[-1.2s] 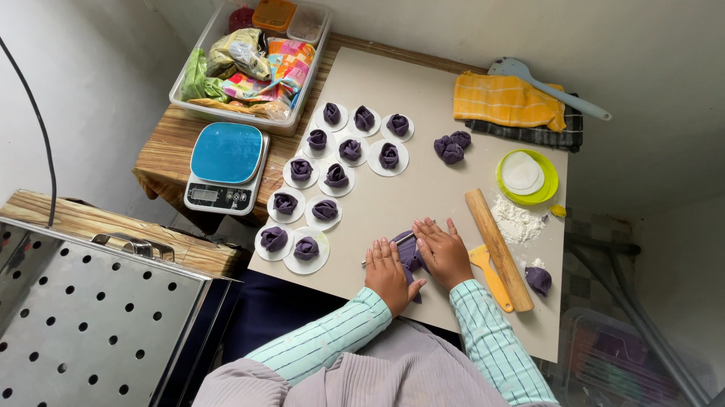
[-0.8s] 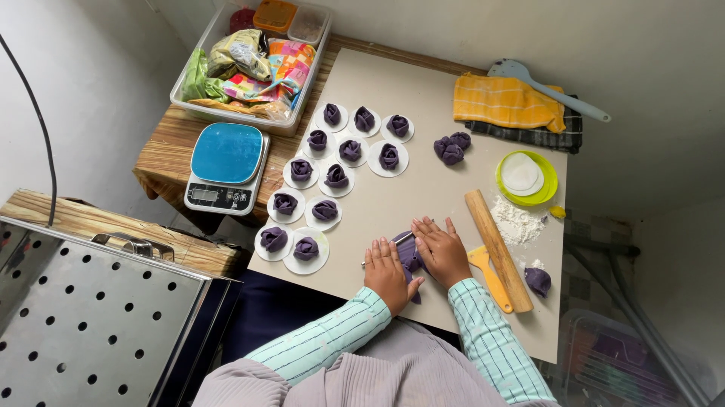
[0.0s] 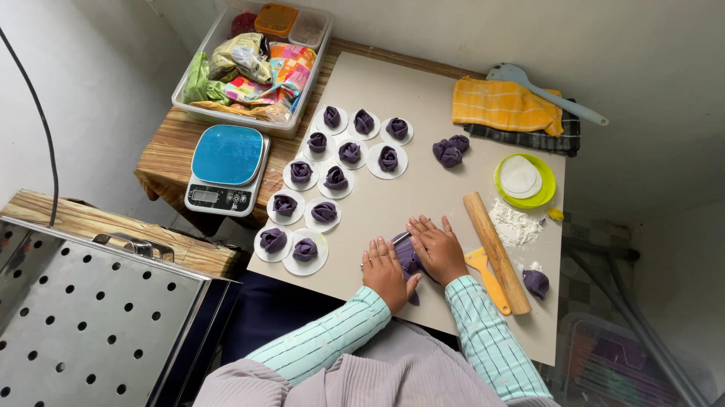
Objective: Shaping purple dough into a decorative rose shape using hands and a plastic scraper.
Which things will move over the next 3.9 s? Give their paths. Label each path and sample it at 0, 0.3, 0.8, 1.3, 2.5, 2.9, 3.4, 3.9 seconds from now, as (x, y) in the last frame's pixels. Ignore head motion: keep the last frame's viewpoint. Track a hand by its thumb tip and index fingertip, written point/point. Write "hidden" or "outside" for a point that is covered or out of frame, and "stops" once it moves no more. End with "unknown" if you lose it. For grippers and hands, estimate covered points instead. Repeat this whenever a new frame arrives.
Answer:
thin metal stick: (397, 241) (397, 238) (399, 240) (408, 256) (403, 250) (402, 247) stops
left hand: (422, 277)/(389, 244) (421, 276)/(388, 243) (414, 281)/(387, 245) (406, 303)/(391, 268) (418, 299)/(392, 259) (422, 295)/(389, 254) stops
right hand: (412, 239)/(405, 226) (409, 235)/(401, 224) (422, 235)/(406, 224) (429, 244)/(425, 248) (429, 249)/(420, 235) (425, 245)/(417, 231) stops

